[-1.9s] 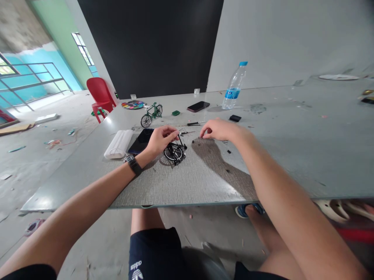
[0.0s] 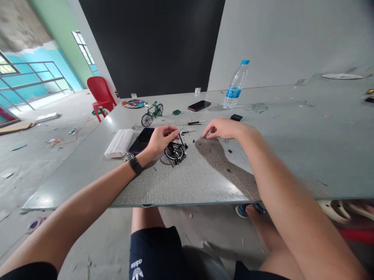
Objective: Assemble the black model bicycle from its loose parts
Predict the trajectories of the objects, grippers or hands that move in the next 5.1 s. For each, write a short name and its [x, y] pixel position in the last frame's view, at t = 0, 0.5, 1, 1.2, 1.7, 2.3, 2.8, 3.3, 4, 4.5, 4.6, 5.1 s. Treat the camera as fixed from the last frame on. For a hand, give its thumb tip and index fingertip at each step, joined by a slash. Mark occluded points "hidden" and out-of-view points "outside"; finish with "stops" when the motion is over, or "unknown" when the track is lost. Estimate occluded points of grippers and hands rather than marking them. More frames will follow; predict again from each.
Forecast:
small black-handled screwdriver: [210, 132] [209, 132] [210, 132] [211, 131] [213, 132] [212, 131] [207, 123] [192, 126] [185, 129] stops
right hand: [207, 137]/[203, 138] [208, 137]/[203, 138] [207, 136]/[204, 137] [208, 136]/[205, 137] [211, 137]/[207, 137] [209, 137]/[207, 137] [203, 126]/[199, 127] [185, 126]/[180, 127] [180, 130]/[177, 132] stops

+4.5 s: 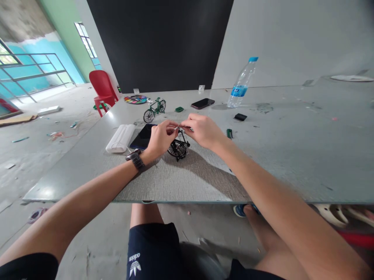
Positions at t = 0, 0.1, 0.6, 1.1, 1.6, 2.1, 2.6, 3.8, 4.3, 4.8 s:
small black-handled screwdriver: [187, 127] [187, 127] [186, 126] [187, 126] [194, 121] [200, 116] [204, 115] [215, 166] stops
left hand: [178, 130]/[180, 127] [177, 130]/[180, 127] [177, 131]/[180, 128] [177, 131]/[180, 129] [181, 132]/[184, 130] [189, 143]/[195, 143] [189, 144]/[195, 143] [186, 136]/[190, 133] stops
right hand: [182, 127]/[180, 131] [183, 127]/[181, 130] [182, 127]/[181, 130] [182, 127]/[181, 130] [188, 121]/[187, 123] [193, 118]/[191, 120] [198, 116]/[195, 118] [207, 164]/[199, 162] [210, 162]/[201, 158] [211, 163]/[202, 161]

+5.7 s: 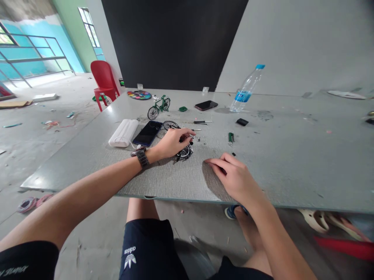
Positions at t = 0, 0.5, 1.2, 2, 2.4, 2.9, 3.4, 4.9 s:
small black-handled screwdriver: [219, 168] [196, 121] [196, 128] [197, 128] [197, 128] [198, 127] [204, 126] [208, 136]
left hand: [190, 138]/[196, 136] [182, 124]/[183, 122] [182, 128]/[185, 125] [182, 129]/[185, 126] stops
right hand: [212, 164]/[205, 163] [191, 120]/[185, 121] [190, 125]/[185, 126] [189, 126]/[185, 127] [190, 126]/[186, 127] [191, 125]/[187, 127] [197, 123]/[195, 125] [206, 136]/[201, 140]

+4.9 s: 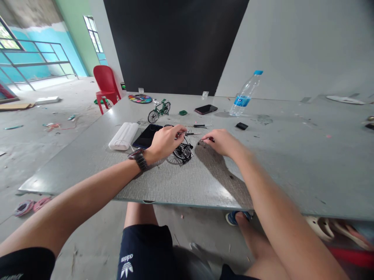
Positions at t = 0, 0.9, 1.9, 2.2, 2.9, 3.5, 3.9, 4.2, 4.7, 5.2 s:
small black-handled screwdriver: [208, 139] [206, 139] [199, 133] [199, 133] [199, 134] [211, 141] [211, 142] [210, 143] [215, 140] [211, 143]
right hand: [206, 139]/[200, 143] [204, 140]/[199, 143] [191, 133]/[187, 134] [191, 133]/[187, 134] [190, 133]/[188, 136] [208, 144]/[205, 144] [208, 145]/[203, 145] [208, 144]/[203, 146] [210, 142]/[208, 145] [208, 145]/[203, 147]

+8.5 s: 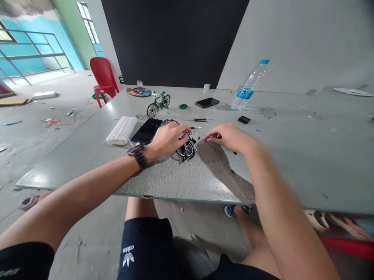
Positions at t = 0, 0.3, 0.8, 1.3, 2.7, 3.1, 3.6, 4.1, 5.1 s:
small black-handled screwdriver: [214, 137] [212, 137] [213, 138] [213, 137] [210, 137] [208, 137] [204, 139] stops
right hand: [208, 139]/[204, 141] [207, 140]/[202, 141] [207, 140]/[202, 142] [207, 140]/[203, 143] [206, 138]/[203, 142] [205, 139]/[201, 142] [200, 142]/[196, 144] stops

